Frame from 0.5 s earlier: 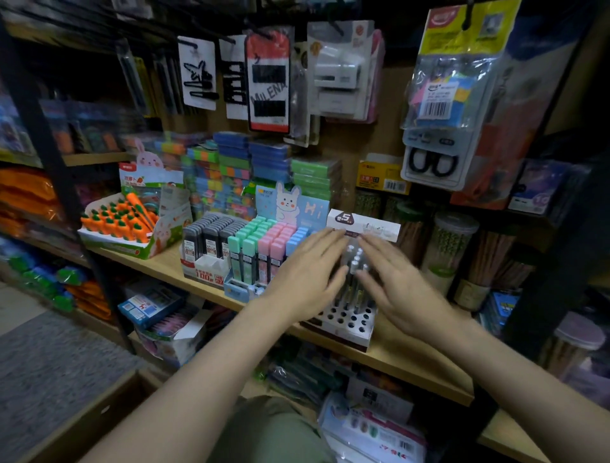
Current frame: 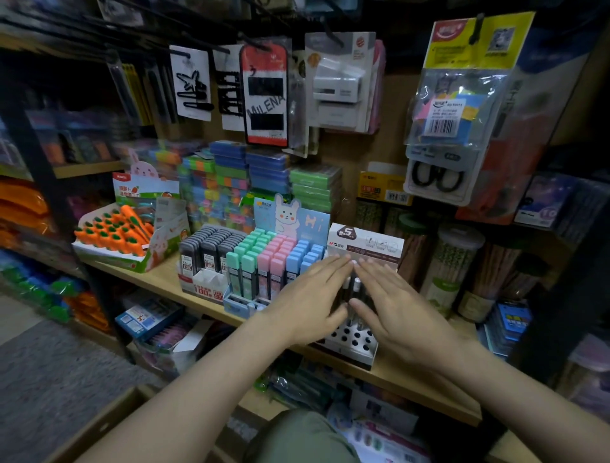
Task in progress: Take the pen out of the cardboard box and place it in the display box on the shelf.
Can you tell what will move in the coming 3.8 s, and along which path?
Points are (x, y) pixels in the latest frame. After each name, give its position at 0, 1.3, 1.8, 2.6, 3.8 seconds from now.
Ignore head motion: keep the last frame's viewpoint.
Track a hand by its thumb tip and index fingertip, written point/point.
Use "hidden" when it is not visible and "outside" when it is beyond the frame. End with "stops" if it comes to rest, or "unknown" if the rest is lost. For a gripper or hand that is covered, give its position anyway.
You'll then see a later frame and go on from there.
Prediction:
left hand: (351, 299)/(354, 254) (214, 268)/(212, 226) (236, 281)/(242, 239) (257, 258)/(267, 229) (302, 295)/(310, 250)
right hand: (352, 301)/(355, 259) (210, 248)/(223, 215) (243, 271)/(250, 237) (271, 249)/(273, 217) (326, 295)/(329, 250)

